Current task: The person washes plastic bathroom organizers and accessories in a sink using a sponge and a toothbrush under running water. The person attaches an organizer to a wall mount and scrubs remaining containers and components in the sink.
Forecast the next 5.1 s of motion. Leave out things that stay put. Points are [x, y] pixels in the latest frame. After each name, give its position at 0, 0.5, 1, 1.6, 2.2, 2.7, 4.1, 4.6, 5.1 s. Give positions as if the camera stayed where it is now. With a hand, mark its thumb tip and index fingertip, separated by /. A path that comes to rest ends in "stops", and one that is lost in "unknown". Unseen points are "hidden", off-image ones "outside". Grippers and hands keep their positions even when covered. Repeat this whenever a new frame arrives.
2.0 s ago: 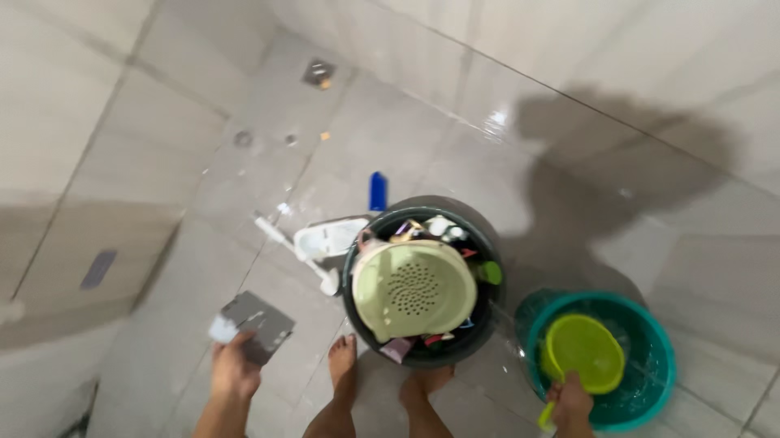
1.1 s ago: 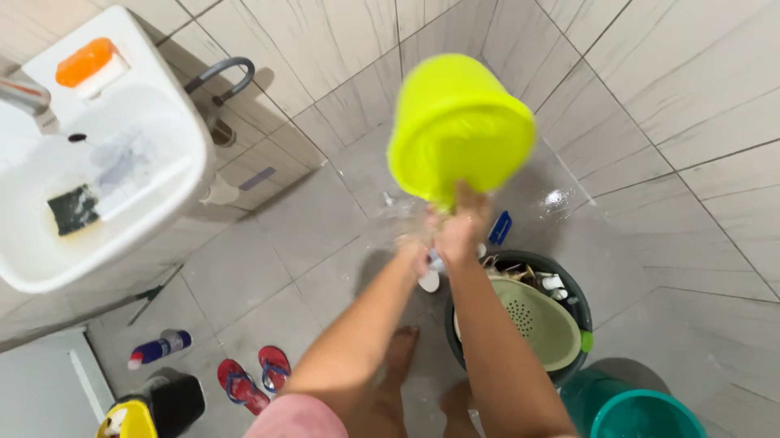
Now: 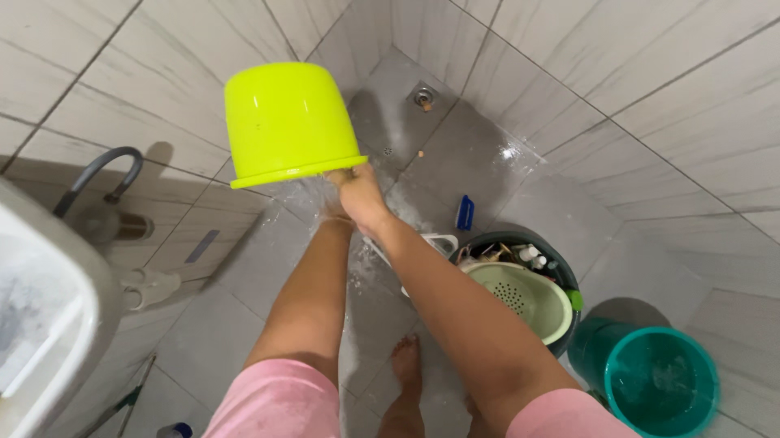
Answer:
gray plastic organizer box: hidden [405, 183] [404, 248] [434, 269] [435, 267] [413, 253] hidden hidden [358, 122]
lime green water dipper: [292, 128] [463, 136] [703, 424] [705, 392] [569, 293] [496, 258] [397, 190] [277, 52] outside
left hand: [344, 181]/[333, 161] [406, 207]/[392, 180] [411, 276]/[403, 257] [444, 296]/[435, 273] [449, 293]/[439, 268] [417, 274]/[404, 242] [370, 239]/[355, 217] [387, 151]/[379, 131] [378, 108]/[364, 105]
right hand: [326, 167]/[322, 158] [454, 198]/[456, 200] [604, 362]/[603, 369] [650, 385]/[648, 394] [578, 331]/[575, 336] [500, 314]/[504, 313] [404, 236]/[415, 227] [325, 121]/[319, 99] [321, 36]/[336, 22]

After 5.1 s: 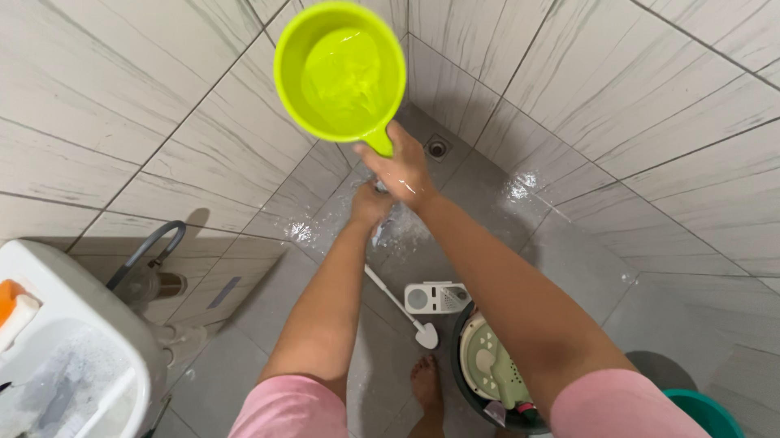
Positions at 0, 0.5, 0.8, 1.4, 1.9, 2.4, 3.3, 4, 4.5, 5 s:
gray plastic organizer box: [381, 201] [383, 190] [385, 184] [461, 179] [590, 278] [583, 312] [353, 251] [274, 263] [65, 358] outside
lime green water dipper: [340, 73] [341, 107] [367, 102] outside outside outside [273, 171] [342, 200] [364, 223] [122, 193]
left hand: [401, 192]/[387, 184] [378, 181]/[371, 166] [384, 169]/[379, 160] [453, 201]/[439, 185] [568, 316]/[566, 328] [573, 361]/[581, 353] [365, 274]/[340, 250] [276, 275]/[257, 271] [30, 408]/[42, 391] outside
right hand: [359, 150]/[372, 136] [397, 165]/[395, 142] [425, 166]/[426, 149] [619, 405]/[627, 401] outside outside [321, 245]/[341, 243] [371, 247]/[380, 255] [400, 254]/[414, 260] [183, 230]/[196, 236]

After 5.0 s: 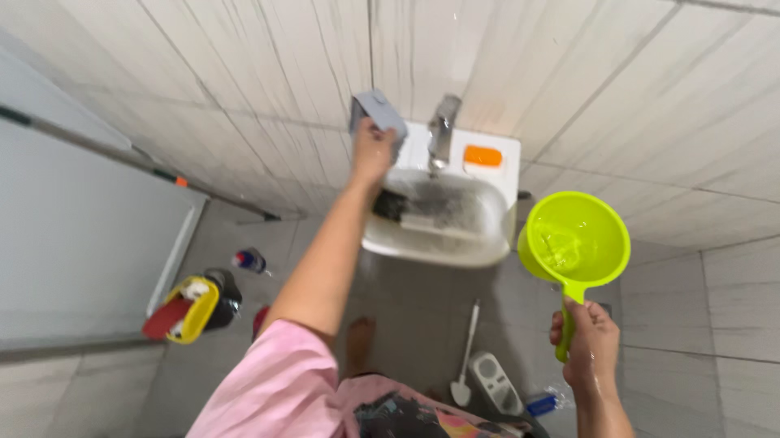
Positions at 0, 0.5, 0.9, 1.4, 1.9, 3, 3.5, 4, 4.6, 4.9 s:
gray plastic organizer box: [378, 119] [388, 96] [369, 113] [374, 120] stops
lime green water dipper: [574, 240] [527, 211] [538, 220] [541, 253] [436, 201] outside hidden hidden hidden hidden
yellow and dark green sponge: [389, 204] [389, 204] [389, 204] [389, 204] [389, 204] [389, 204] [389, 204] [399, 222] [409, 239] [387, 224]
small white scrubbing brush: [439, 227] [439, 227] [439, 227] [439, 227] [439, 227] [439, 227] [439, 227] [429, 220] [417, 210] [416, 219]
flat gray plastic divider: [433, 209] [433, 209] [433, 209] [433, 209] [433, 209] [433, 209] [433, 209] [433, 209] [416, 219] [408, 223]
left hand: [394, 130]/[386, 121] [413, 107]/[406, 113] [396, 137]/[398, 141] [385, 161]/[386, 161] [382, 200]/[385, 203] [305, 276]/[306, 274] [377, 213]/[382, 209] [409, 225]/[427, 202] [405, 223]/[405, 211] [388, 197]/[398, 205]
right hand: [570, 296]/[568, 306] [512, 266]/[505, 271] [510, 274]/[504, 279] [502, 304]/[496, 305] [430, 257]/[425, 258] outside [434, 301]/[440, 296] [431, 249]/[439, 204] [411, 229]/[414, 226] [402, 215]/[402, 213]

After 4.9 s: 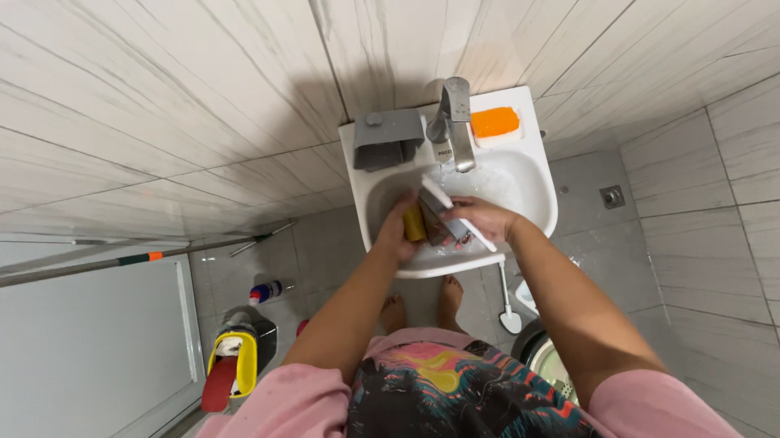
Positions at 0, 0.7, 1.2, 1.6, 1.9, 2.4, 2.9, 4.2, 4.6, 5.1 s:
yellow and dark green sponge: [414, 221] [403, 239] [405, 228] stops
small white scrubbing brush: [458, 214] [481, 224] [496, 229] [513, 214] [512, 220] [528, 170] [479, 208] [462, 223] [456, 216] [473, 222]
small clear plastic wall mount: hidden hidden hidden hidden hidden [463, 218] [446, 213] [437, 204] [444, 202] [430, 208]
left hand: [411, 197]/[422, 198] [423, 217]/[410, 208] [460, 224]/[459, 204] [469, 193]/[489, 211] [461, 211]/[488, 212] [470, 213]/[473, 205] [446, 200]/[448, 201] [430, 193]/[436, 191] [438, 195]/[444, 189] [421, 191]/[427, 193]
right hand: [444, 217]/[436, 210] [472, 199]/[452, 220] [472, 206]/[469, 213] [495, 195]/[489, 211] [495, 209]/[484, 213] [517, 188]/[526, 188] [481, 220]/[484, 225] [468, 230]/[470, 224] [466, 233]/[467, 229] [477, 238]/[484, 237]

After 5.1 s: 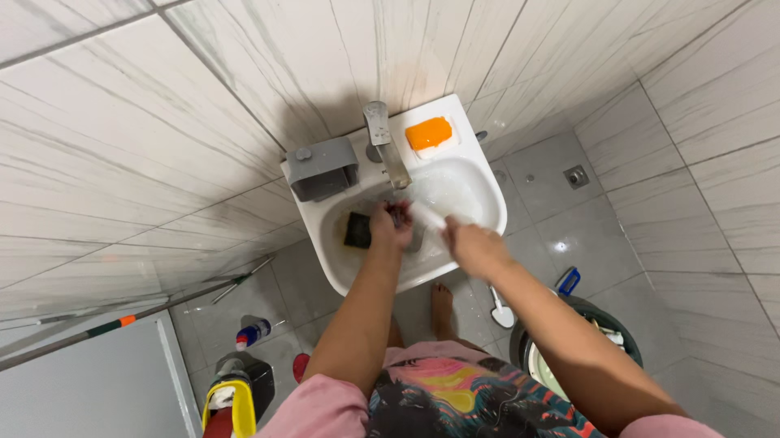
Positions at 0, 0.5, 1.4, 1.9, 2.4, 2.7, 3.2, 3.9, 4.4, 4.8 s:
small white scrubbing brush: [435, 220] [431, 209] [460, 223] stops
small clear plastic wall mount: [400, 214] [396, 208] [418, 188] [405, 193] [392, 198] [398, 192] [379, 196] [386, 188] [396, 201] [401, 206]
left hand: [387, 200]/[394, 201] [390, 208]/[395, 194] [415, 183]/[417, 167] [388, 193]/[393, 177] [375, 196]/[376, 187] [397, 178]/[402, 163] [375, 179]/[385, 177] [380, 195]/[385, 190] [392, 203]/[405, 193] [391, 206]/[406, 203]
right hand: [446, 234]/[453, 232] [442, 223]/[442, 214] [439, 199]/[434, 186] [400, 189]/[388, 189] [396, 180]/[382, 171] [407, 195]/[404, 187] [376, 202]/[375, 193] [379, 176]/[369, 181] [397, 197]/[390, 198] [403, 193]/[392, 193]

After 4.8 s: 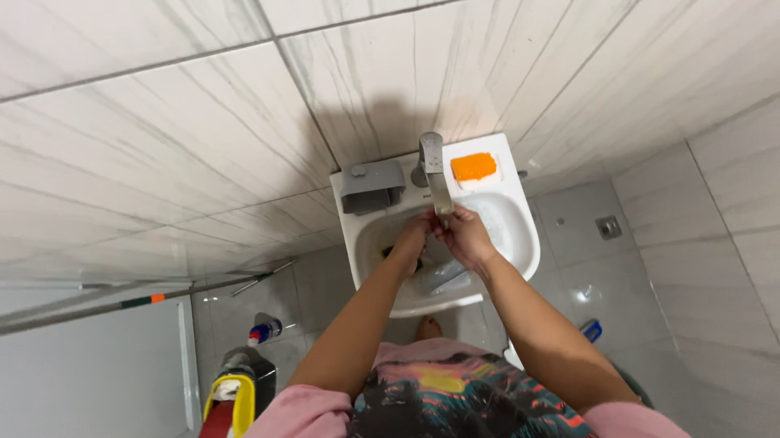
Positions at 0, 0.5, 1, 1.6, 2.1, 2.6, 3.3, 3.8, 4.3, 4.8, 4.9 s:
gray plastic organizer box: [372, 186] [372, 186] [372, 186] [372, 186] [372, 186] [364, 208] [337, 198] [337, 188] [329, 176] [331, 184] [332, 187]
small clear plastic wall mount: [439, 224] [417, 226] [396, 220] [405, 232] [404, 233] [415, 234] [371, 229] [351, 210] [340, 194] [348, 204] [350, 204]
left hand: [429, 222]/[444, 221] [397, 221]/[401, 232] [396, 225]/[400, 227] [409, 228]/[411, 225] [398, 231]/[401, 237] [341, 239]/[329, 232] [315, 185]/[329, 186] [310, 177]/[319, 164] [301, 165]/[304, 151] [304, 172]/[307, 166] [307, 176]/[309, 169]
right hand: [442, 211]/[432, 210] [427, 229]/[420, 209] [400, 220]/[396, 203] [404, 230]/[402, 220] [408, 233]/[403, 236] [428, 237]/[421, 227] [374, 237]/[373, 225] [355, 217]/[351, 210] [345, 204]/[340, 198] [352, 209]/[346, 204] [351, 212]/[346, 209]

